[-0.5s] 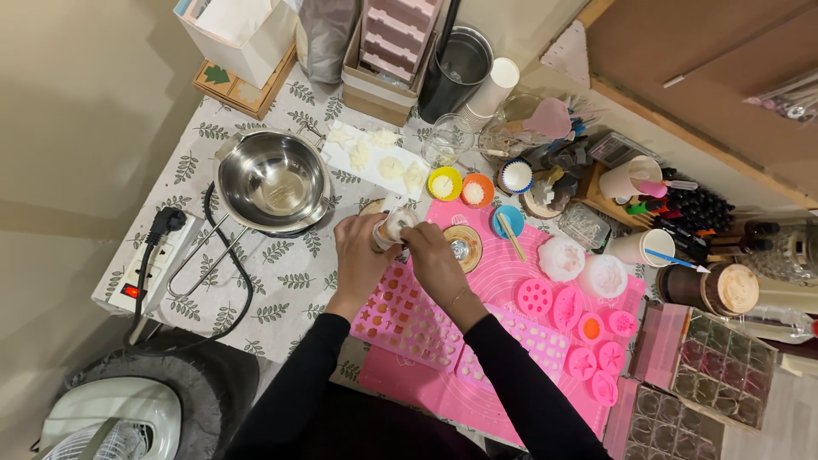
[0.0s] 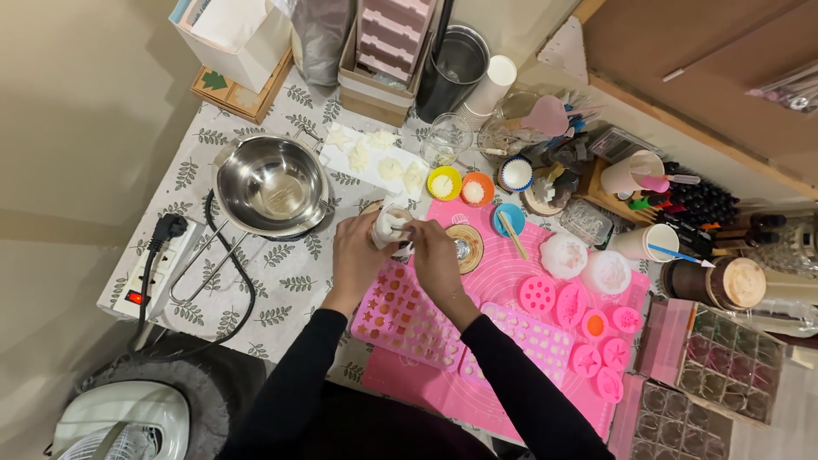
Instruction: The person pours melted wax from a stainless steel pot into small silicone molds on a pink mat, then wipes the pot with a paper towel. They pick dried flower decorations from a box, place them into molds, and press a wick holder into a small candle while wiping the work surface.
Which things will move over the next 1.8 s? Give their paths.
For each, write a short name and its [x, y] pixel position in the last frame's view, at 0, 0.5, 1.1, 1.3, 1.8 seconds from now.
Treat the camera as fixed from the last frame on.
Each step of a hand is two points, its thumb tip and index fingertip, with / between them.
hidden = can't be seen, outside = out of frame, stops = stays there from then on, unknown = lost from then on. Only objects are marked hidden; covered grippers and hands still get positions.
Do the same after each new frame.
right hand: [418, 225]/[411, 224] [410, 220]/[405, 219] [419, 220]/[412, 224] [402, 243]/[396, 230] [428, 229]/[416, 231]

